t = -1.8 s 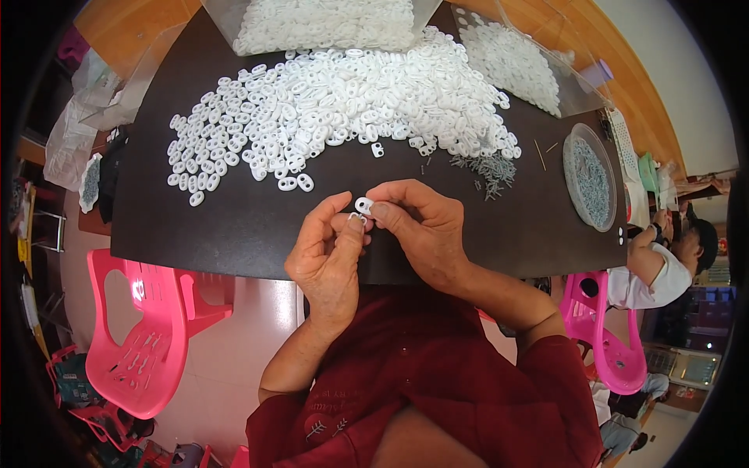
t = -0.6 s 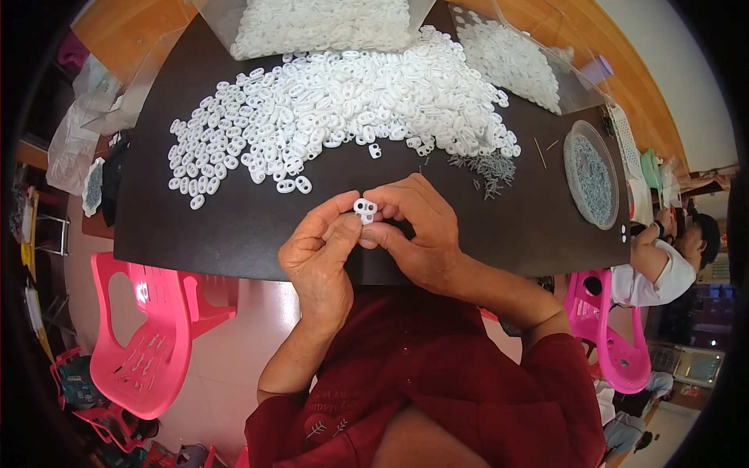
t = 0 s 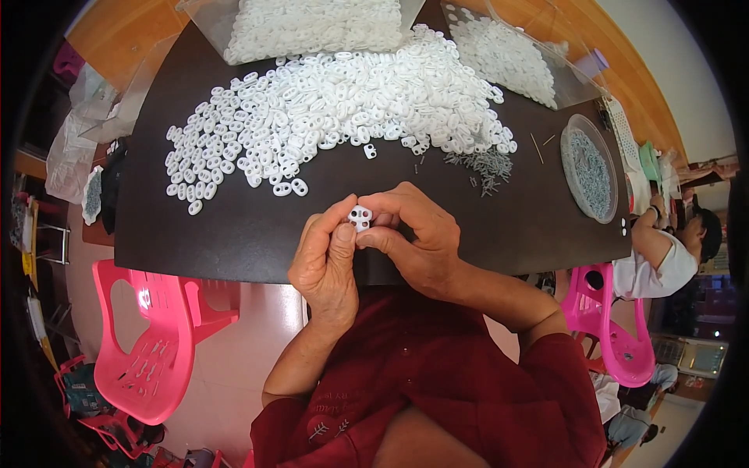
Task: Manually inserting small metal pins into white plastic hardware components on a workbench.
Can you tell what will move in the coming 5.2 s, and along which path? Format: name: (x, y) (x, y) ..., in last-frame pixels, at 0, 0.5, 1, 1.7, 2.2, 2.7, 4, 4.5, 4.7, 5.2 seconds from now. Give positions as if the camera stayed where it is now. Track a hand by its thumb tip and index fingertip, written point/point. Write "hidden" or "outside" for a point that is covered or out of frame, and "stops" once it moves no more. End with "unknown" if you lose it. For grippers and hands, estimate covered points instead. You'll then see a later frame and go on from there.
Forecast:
white oval two-hole housing: (362, 214) (358, 217) (359, 216) (353, 224) (354, 229) (355, 235) (362, 236) (359, 242) stops
white plastic plunger insert: (359, 223) (357, 226) (358, 224) (352, 232) (353, 237) (354, 243) (361, 244) (357, 250) stops
left hand: (350, 222)/(349, 199) (344, 223)/(346, 206) (344, 222)/(348, 204) (344, 233)/(341, 205) (348, 240)/(345, 211) (342, 248)/(341, 219) (347, 247)/(350, 222) (346, 256)/(349, 228) stops
right hand: (365, 234)/(366, 207) (361, 232)/(361, 205) (364, 231)/(362, 205) (355, 241)/(357, 212) (357, 244)/(361, 213) (354, 251)/(362, 222) (360, 247)/(370, 221) (358, 256)/(366, 224) stops

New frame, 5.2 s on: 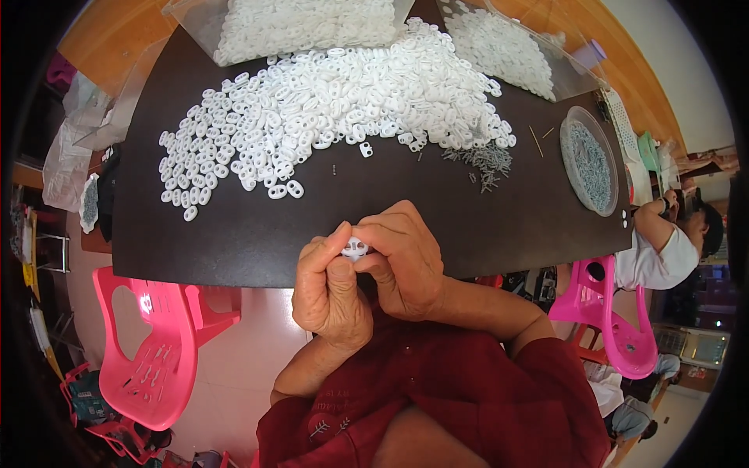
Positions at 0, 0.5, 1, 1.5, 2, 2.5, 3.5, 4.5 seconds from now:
white oval two-hole housing: (356, 246) (350, 241) (367, 215) (560, 2) hidden hidden hidden hidden
white plastic plunger insert: (365, 149) (365, 149) (365, 149) (365, 149) hidden hidden hidden (353, 181)
small gray metal pin: (335, 170) (335, 170) (335, 170) (335, 170) (321, 171) (360, 168) (444, 166) (363, 173)
left hand: (344, 263)/(342, 230) (338, 249)/(337, 224) (341, 234)/(331, 200) (286, 222)/(279, 202) (284, 220)/(280, 203) (277, 215)/(274, 201) (365, 158)/(369, 149) (353, 183)/(356, 184)
right hand: (358, 257)/(361, 228) (354, 242)/(358, 224) (381, 212)/(381, 197) (562, 4)/outside (350, 166)/(334, 167) (342, 169)/(340, 169) (437, 171)/(437, 159) (373, 197)/(372, 176)

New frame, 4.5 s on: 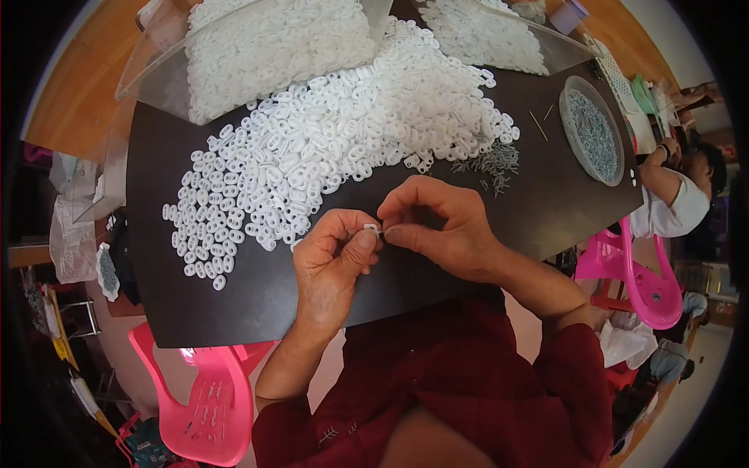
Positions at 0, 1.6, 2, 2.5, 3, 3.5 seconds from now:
white plastic plunger insert: (371, 230) (425, 262) (402, 262) (393, 267) (372, 261) (314, 289)
small gray metal pin: (382, 232) (432, 258) (417, 269) (403, 267) (378, 257) (320, 283)
left hand: (371, 229)/(373, 225) (432, 266)/(427, 254) (405, 268)/(406, 255) (398, 273)/(396, 261) (372, 269)/(370, 256) (314, 293)/(308, 278)
right hand: (392, 236)/(387, 216) (434, 258)/(428, 239) (428, 265)/(418, 247) (409, 260)/(409, 255) (386, 252)/(384, 245) (319, 229)/(322, 223)

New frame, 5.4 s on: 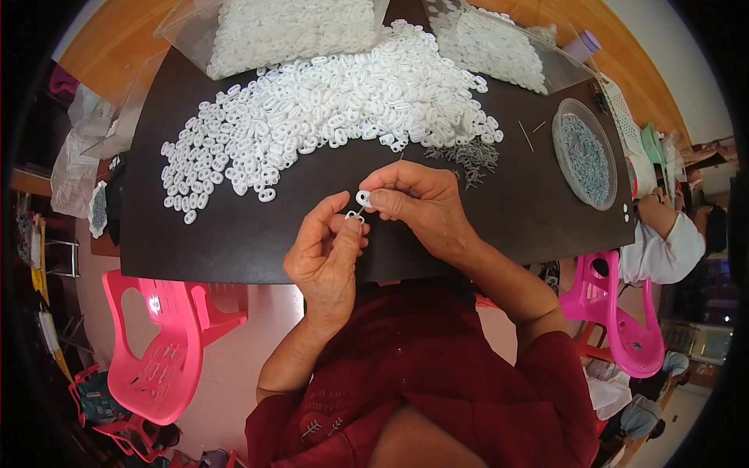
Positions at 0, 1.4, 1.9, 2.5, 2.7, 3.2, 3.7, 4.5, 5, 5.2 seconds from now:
white plastic plunger insert: (355, 218) (351, 216) (364, 215) (359, 224) (358, 228) (351, 230) (349, 232) (356, 230) hidden hidden
white oval two-hole housing: (366, 200) (353, 208) (365, 207) (360, 215) (357, 220) (351, 220) (348, 222) (358, 221) (366, 225) (370, 219)
left hand: (355, 219)/(344, 196) (343, 214)/(342, 192) (350, 213)/(351, 193) (351, 224)/(349, 197) (346, 225)/(346, 204) (335, 234)/(336, 205) (335, 236)/(335, 212) (342, 233)/(345, 211) (350, 232)/(350, 212) (347, 229)/(349, 207)
right hand: (373, 197)/(365, 188) (368, 219)/(356, 199) (373, 222)/(368, 192) (367, 233)/(367, 209) (363, 232)/(364, 208) (356, 237)/(359, 207) (352, 237)/(358, 207) (358, 232)/(368, 206) (365, 230)/(375, 208) (371, 224)/(378, 206)

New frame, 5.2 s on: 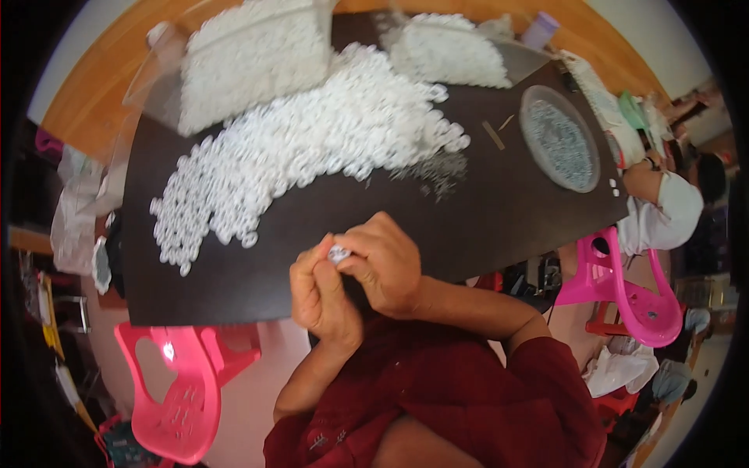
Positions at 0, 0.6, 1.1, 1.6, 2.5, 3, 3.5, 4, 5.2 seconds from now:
white oval two-hole housing: (249, 240) (249, 240) (249, 240) (267, 237) (310, 211) stops
left hand: (322, 264)/(321, 243) (238, 271)/(231, 255) (251, 252)/(239, 234) (255, 240)/(245, 220) (267, 246)/(263, 226) (281, 234)/(289, 217) (281, 240)/(286, 229) (326, 240)/(326, 233) (320, 245)/(321, 242)
right hand: (342, 256)/(344, 239) (495, 10)/(498, 11) (170, 89)/(196, 121) (177, 347)/(187, 305) (484, 319)/(448, 309) (478, 344)/(448, 340) (526, 336)/(506, 339) (392, 181)/(384, 168) (393, 173)/(388, 171)

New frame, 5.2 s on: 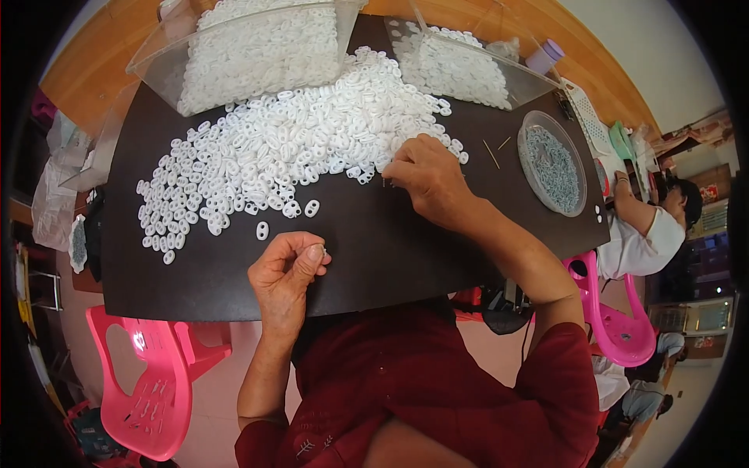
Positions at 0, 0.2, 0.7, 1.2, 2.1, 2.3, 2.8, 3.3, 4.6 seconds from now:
white plastic plunger insert: (323, 250) (324, 250) (318, 233) (323, 235) (320, 240) stops
small gray metal pin: (384, 183) (377, 190) (356, 210) (332, 235) (326, 237) (326, 237) (323, 233) hidden hidden
right hand: (396, 179)/(393, 177) (393, 183)/(390, 181) (375, 196)/(375, 194) (341, 232)/(340, 216) (330, 237)/(330, 225) (330, 236)/(330, 223) (334, 230)/(329, 225) (329, 231)/(330, 232) (330, 230)/(327, 231)

